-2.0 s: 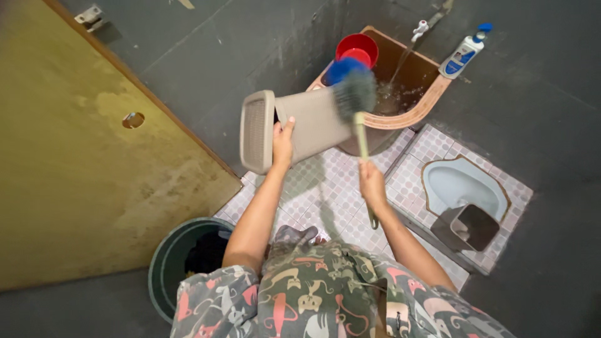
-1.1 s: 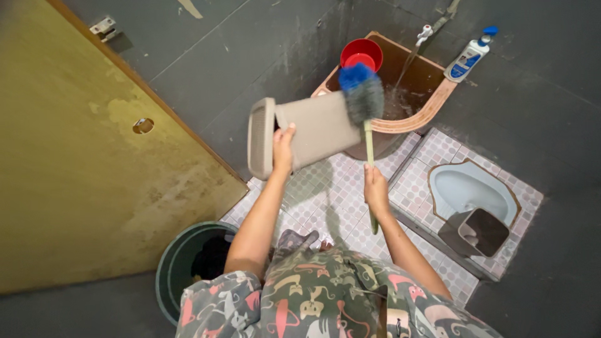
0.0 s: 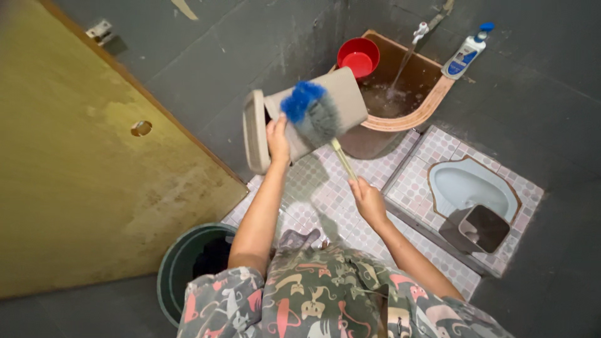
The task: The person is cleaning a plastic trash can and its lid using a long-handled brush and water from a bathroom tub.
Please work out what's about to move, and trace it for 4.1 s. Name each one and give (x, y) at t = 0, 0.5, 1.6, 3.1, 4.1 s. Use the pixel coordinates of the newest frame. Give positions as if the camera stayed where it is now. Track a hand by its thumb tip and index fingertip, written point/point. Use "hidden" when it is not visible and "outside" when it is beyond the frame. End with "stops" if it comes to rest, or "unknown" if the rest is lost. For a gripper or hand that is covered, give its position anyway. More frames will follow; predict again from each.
long-handled brush with blue and gray bristles: (335, 145) (365, 129) (332, 152) (376, 131) (368, 145)
left hand: (282, 115)/(286, 123) (289, 119)/(294, 120) (268, 119)/(275, 118) (283, 128)/(288, 124) (288, 130)/(286, 124)
right hand: (352, 181)/(355, 184) (370, 170)/(366, 183) (352, 187)/(355, 189) (377, 166)/(376, 182) (372, 176)/(370, 193)

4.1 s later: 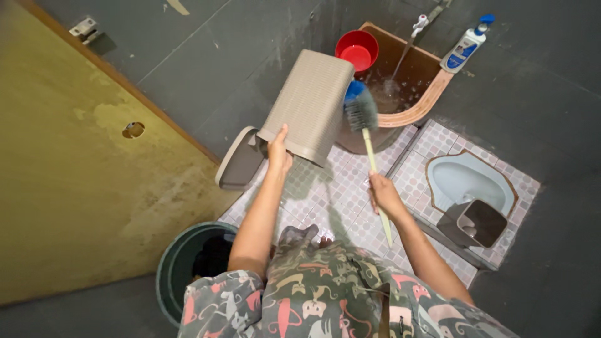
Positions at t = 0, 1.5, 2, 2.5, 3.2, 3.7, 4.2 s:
beige plastic trash can with hinged lid: (304, 111) (301, 114) (304, 129) (307, 117) (301, 120) (295, 129) (307, 132)
long-handled brush with blue and gray bristles: (367, 141) (373, 121) (375, 120) (377, 134) (369, 136) (368, 146) (372, 140)
left hand: (285, 127)/(283, 120) (273, 130)/(276, 125) (270, 134)/(276, 130) (268, 125)/(276, 123) (265, 129)/(271, 126) (261, 133)/(269, 131) (267, 132)/(273, 130)
right hand: (371, 172)/(370, 190) (377, 148)/(377, 166) (377, 146)/(378, 164) (378, 167)/(376, 184) (370, 168)/(368, 185) (372, 177)/(373, 188) (370, 169)/(369, 182)

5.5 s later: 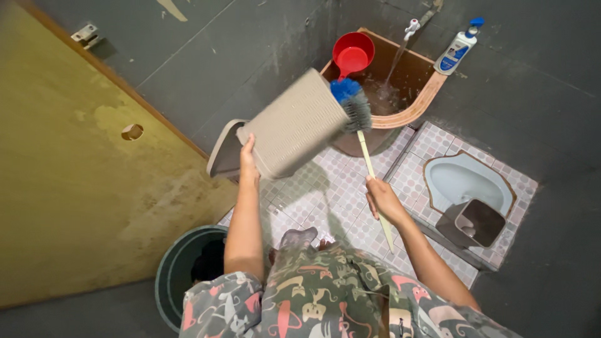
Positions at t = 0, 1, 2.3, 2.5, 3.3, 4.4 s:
beige plastic trash can with hinged lid: (289, 126) (296, 134) (288, 131) (290, 131) (309, 148) (298, 134)
long-handled brush with blue and gray bristles: (363, 143) (372, 144) (372, 147) (366, 139) (377, 136) (341, 165)
left hand: (252, 135)/(261, 132) (256, 139)/(265, 135) (250, 137)/(260, 133) (252, 138)/(261, 135) (285, 136)/(286, 139) (273, 125)/(283, 143)
right hand: (368, 177)/(370, 194) (373, 181)/(377, 190) (384, 187)/(386, 180) (378, 177)/(381, 168) (379, 166)/(374, 179) (353, 188)/(356, 201)

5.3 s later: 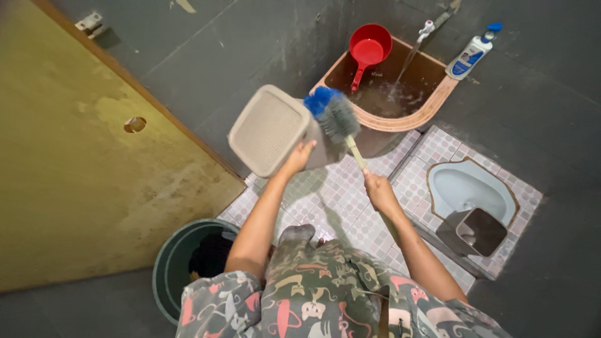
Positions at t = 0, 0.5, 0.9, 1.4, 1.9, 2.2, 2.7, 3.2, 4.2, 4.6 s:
beige plastic trash can with hinged lid: (286, 133) (306, 131) (316, 134) (318, 140) (328, 138) (332, 136) (328, 137) (337, 141) (322, 139) (319, 135)
long-handled brush with blue and gray bristles: (352, 145) (364, 157) (367, 150) (371, 163) (381, 164) (382, 160) (386, 162) (390, 167) (375, 162) (374, 157)
left hand: (315, 141)/(310, 135) (329, 154)/(329, 141) (338, 157)/(340, 143) (339, 166)/(336, 162) (342, 171)/(344, 164) (344, 171)/(346, 167) (350, 169)/(347, 166) (347, 180)/(351, 174) (342, 175)/(345, 165) (341, 169)/(340, 160)
right hand: (368, 172)/(369, 191) (370, 168)/(369, 189) (375, 168)/(376, 189) (376, 178)/(378, 200) (386, 183)/(385, 204) (386, 178)/(385, 199) (392, 182)/(390, 204) (392, 185)/(390, 207) (379, 181)/(378, 204) (380, 176)/(374, 198)

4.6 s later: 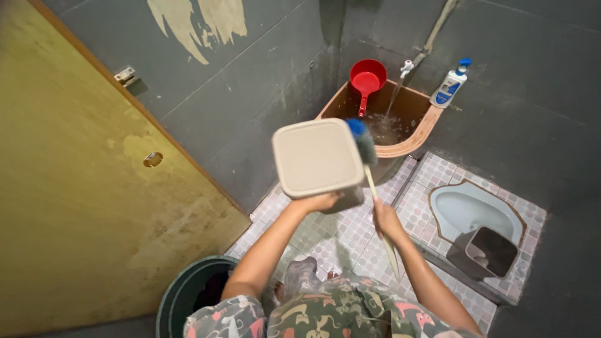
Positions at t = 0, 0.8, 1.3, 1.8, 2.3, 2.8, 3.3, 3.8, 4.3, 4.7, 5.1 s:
beige plastic trash can with hinged lid: (319, 162) (305, 146) (321, 162) (318, 167) (329, 170) (327, 188) (329, 180) (332, 189) (332, 176) stops
long-handled brush with blue and gray bristles: (371, 180) (368, 175) (356, 134) (379, 126) (392, 107) (404, 124) (346, 160) (376, 98) (351, 148) (361, 135) (361, 145)
left hand: (341, 193)/(340, 185) (327, 172)/(327, 168) (340, 180)/(343, 169) (335, 184)/(334, 182) (306, 155)/(289, 134) (303, 165)/(304, 155) (308, 153)/(308, 149) (306, 176)/(307, 168) (302, 163)/(306, 157) (309, 162)/(315, 151) (306, 165)/(314, 147)
right hand: (378, 198)/(375, 219) (368, 200)/(371, 216) (347, 174)/(363, 154) (358, 148)/(360, 153) (372, 137)/(372, 146) (394, 153)/(396, 151) (353, 185)/(366, 172) (370, 123)/(379, 113) (362, 164)/(363, 158) (371, 152)/(373, 146) (370, 159)/(372, 154)

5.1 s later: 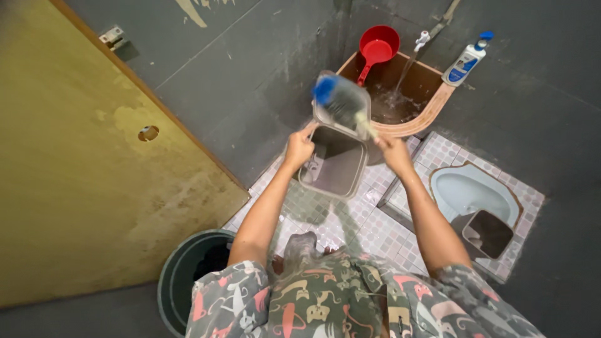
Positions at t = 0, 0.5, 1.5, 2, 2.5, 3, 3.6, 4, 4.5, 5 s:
beige plastic trash can with hinged lid: (333, 158) (335, 149) (322, 152) (321, 154) (321, 159) (326, 151) (315, 145) (332, 153) (320, 141) (319, 151)
long-handled brush with blue and gray bristles: (366, 125) (369, 121) (340, 164) (346, 169) (343, 178) (334, 178) (344, 189) (338, 186) (340, 175) (350, 174)
left hand: (308, 144)/(317, 125) (307, 138)/(313, 118) (327, 158)/(337, 139) (328, 163)/(341, 149) (326, 163)/(336, 143) (325, 161)/(338, 142) (320, 148)/(329, 129) (333, 158)/(346, 141) (310, 137)/(316, 118) (298, 138)/(304, 121)
right hand: (376, 139)/(377, 135) (377, 137)/(380, 131) (344, 171)/(343, 172) (346, 170)/(342, 171) (348, 186)/(344, 187) (333, 182)/(333, 176) (351, 200)/(350, 196) (340, 197)/(338, 194) (352, 191)/(342, 175) (364, 186)/(351, 175)

